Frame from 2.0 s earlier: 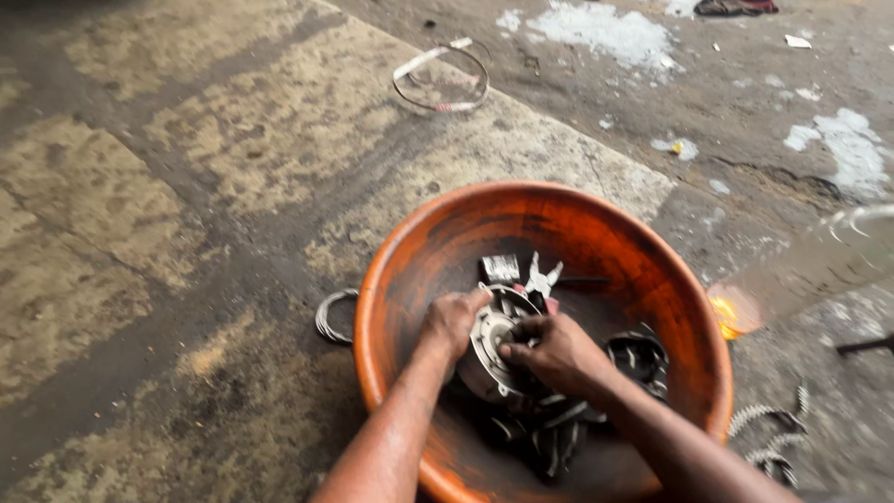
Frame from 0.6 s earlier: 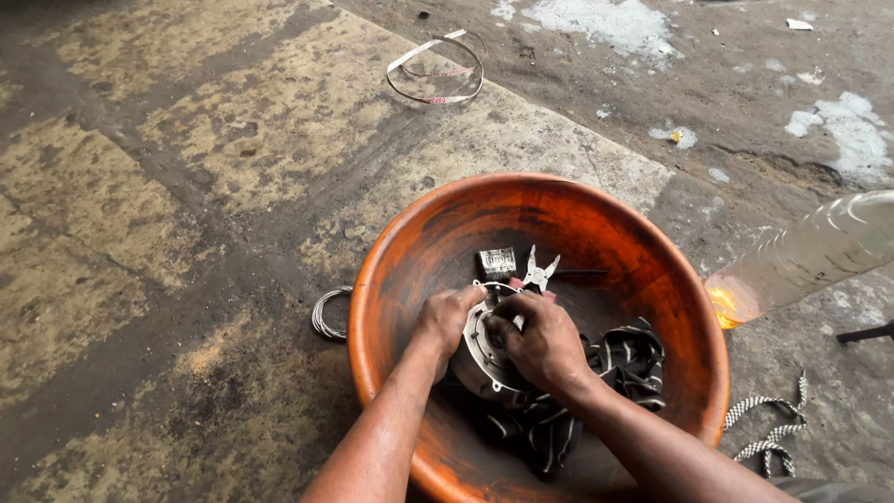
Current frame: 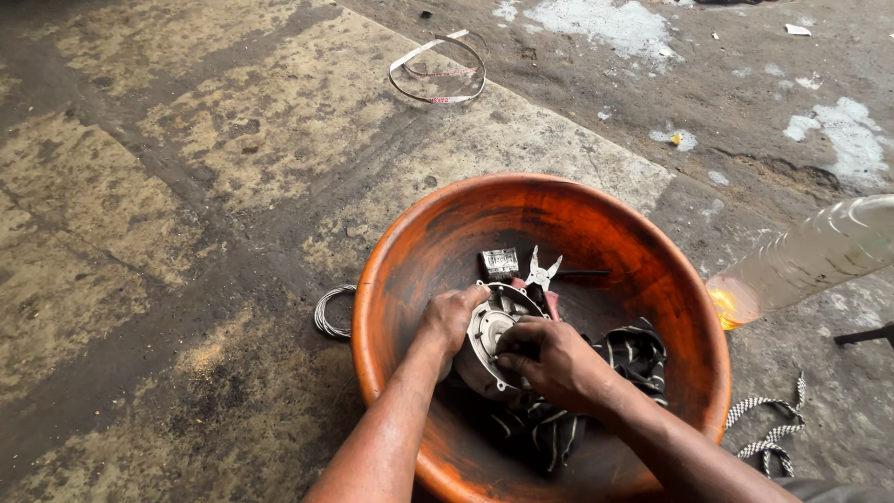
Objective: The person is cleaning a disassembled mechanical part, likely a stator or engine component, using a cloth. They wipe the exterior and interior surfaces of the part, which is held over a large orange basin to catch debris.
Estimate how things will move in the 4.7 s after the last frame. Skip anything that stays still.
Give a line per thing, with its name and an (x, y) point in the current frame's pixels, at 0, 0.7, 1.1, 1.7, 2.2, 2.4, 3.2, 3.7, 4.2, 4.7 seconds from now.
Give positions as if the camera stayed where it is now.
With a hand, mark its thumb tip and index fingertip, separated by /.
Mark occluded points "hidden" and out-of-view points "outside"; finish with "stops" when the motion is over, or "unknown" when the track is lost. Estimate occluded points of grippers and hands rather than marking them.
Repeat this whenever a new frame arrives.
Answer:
right hand: (499, 354)/(498, 345) (495, 353)/(495, 347) (505, 361)/(503, 349) (498, 348)/(495, 336) (516, 365)/(502, 354) (504, 358)/(499, 348) (491, 337)/(491, 328) (504, 315)/(506, 305) (504, 322)/(507, 310) (508, 324)/(504, 318)

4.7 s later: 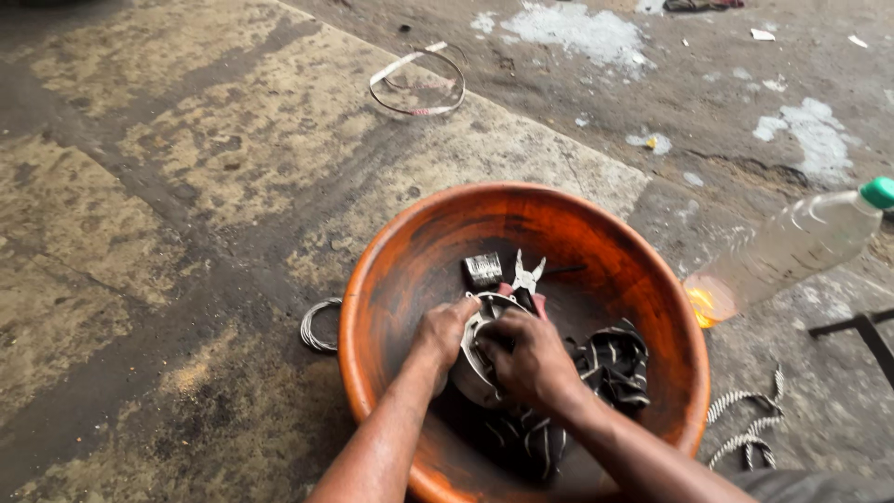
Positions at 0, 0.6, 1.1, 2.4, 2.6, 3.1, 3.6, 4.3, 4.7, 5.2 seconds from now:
right hand: (495, 331)/(491, 325) (498, 324)/(499, 313) (489, 336)/(489, 322) (493, 338)/(493, 320) (496, 355)/(490, 341) (494, 344)/(493, 331) (490, 326)/(487, 314) (486, 348)/(487, 335) (489, 357)/(489, 350) (485, 342)/(485, 327)

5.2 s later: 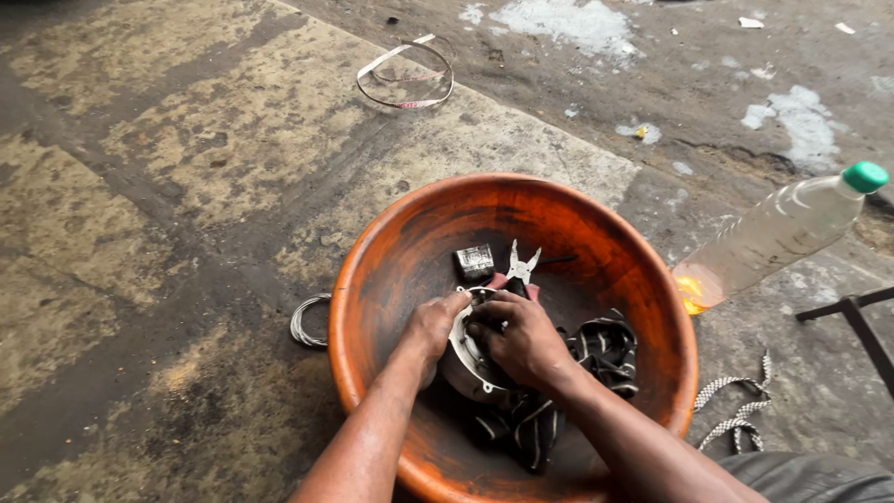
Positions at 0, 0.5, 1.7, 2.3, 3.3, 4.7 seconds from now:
right hand: (472, 334)/(473, 320) (484, 359)/(480, 348) (469, 329)/(471, 320) (471, 329)/(471, 318) (474, 324)/(474, 311) (481, 341)/(479, 329)

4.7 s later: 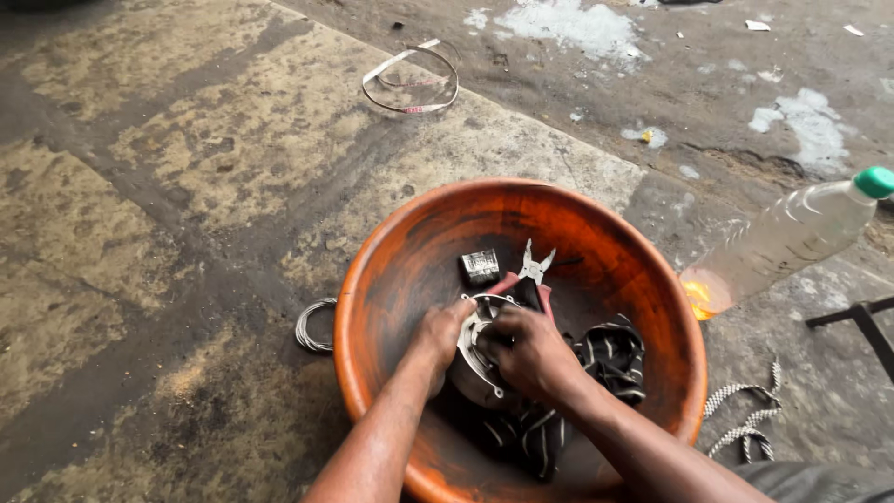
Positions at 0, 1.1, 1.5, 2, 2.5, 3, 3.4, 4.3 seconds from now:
left hand: (469, 296)/(482, 315) (469, 296)/(467, 313) (469, 298)/(483, 317) (469, 294)/(464, 309) (468, 295)/(477, 312) (466, 297)/(477, 316) (468, 294)/(465, 307) (468, 294)/(452, 306)
right hand: (486, 342)/(484, 330) (488, 329)/(487, 316) (487, 323)/(488, 311) (487, 327)/(487, 314) (482, 333)/(481, 320) (488, 330)/(488, 320) (482, 324)/(484, 312) (483, 337)/(484, 329)

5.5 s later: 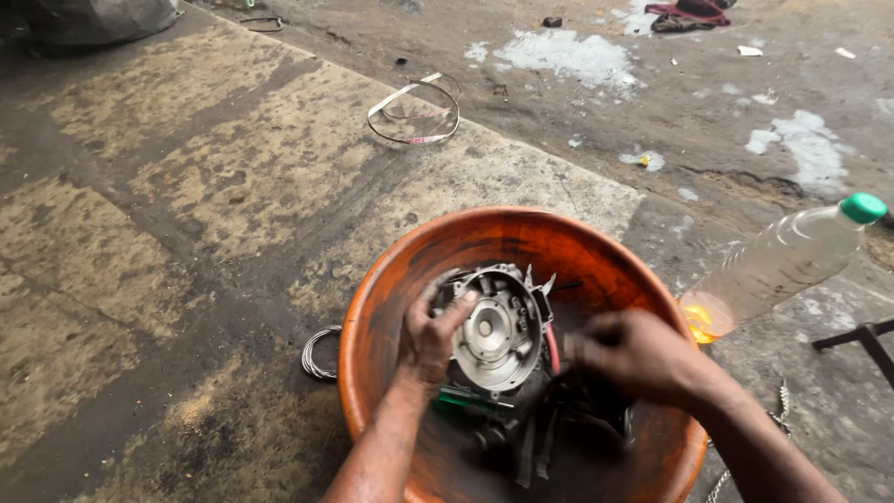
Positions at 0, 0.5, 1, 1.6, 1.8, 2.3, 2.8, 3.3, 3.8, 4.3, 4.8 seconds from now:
round silver metal motor housing: (490, 328) (498, 322) (503, 322) (480, 323) (477, 322) (481, 320) (474, 299) (489, 296) (486, 292) (489, 368) (475, 378)
black cloth with white stripes: (566, 412) (514, 389) (511, 387) (543, 373) (552, 424) (517, 374) (546, 360) (504, 389) (581, 392) (545, 452) (545, 452)
left hand: (469, 297)/(470, 277) (476, 291)/(475, 283) (484, 297)/(480, 279) (445, 287)/(447, 277) (446, 285)/(446, 270) (467, 301)/(456, 276) (451, 298)/(439, 246) (474, 314)/(457, 254) (434, 275)/(442, 250) (459, 318)/(478, 322) (460, 321)/(465, 330)
right hand: (566, 352)/(576, 355) (540, 316)/(535, 302) (517, 334)/(503, 292) (576, 302)/(577, 279) (591, 382)/(597, 378) (505, 366)/(494, 312) (598, 320)/(590, 308) (488, 398)/(474, 358) (601, 347)/(585, 338) (534, 351)/(532, 330) (483, 356)/(479, 342)

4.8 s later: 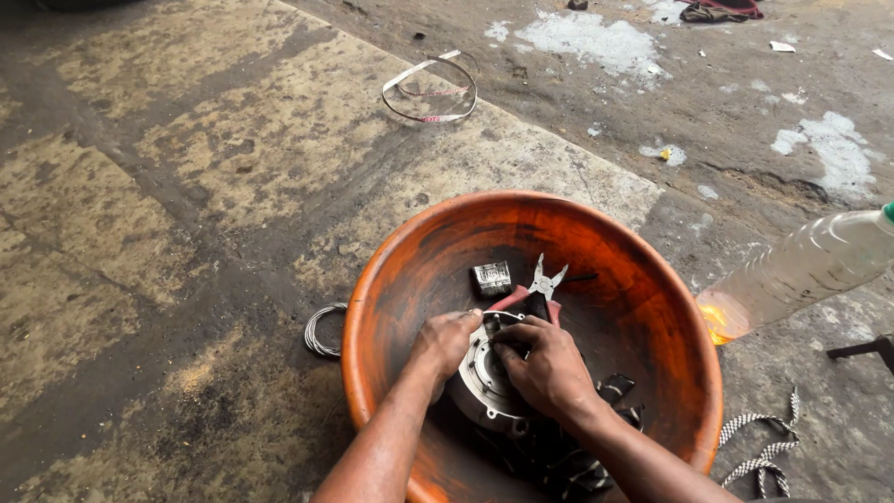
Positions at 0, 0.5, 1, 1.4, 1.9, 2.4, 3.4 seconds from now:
right hand: (501, 348)/(497, 333) (491, 358)/(489, 342) (487, 363)/(483, 349) (492, 379)/(488, 370) (493, 367)/(479, 351) (503, 389)/(494, 371) (501, 387)/(490, 377)

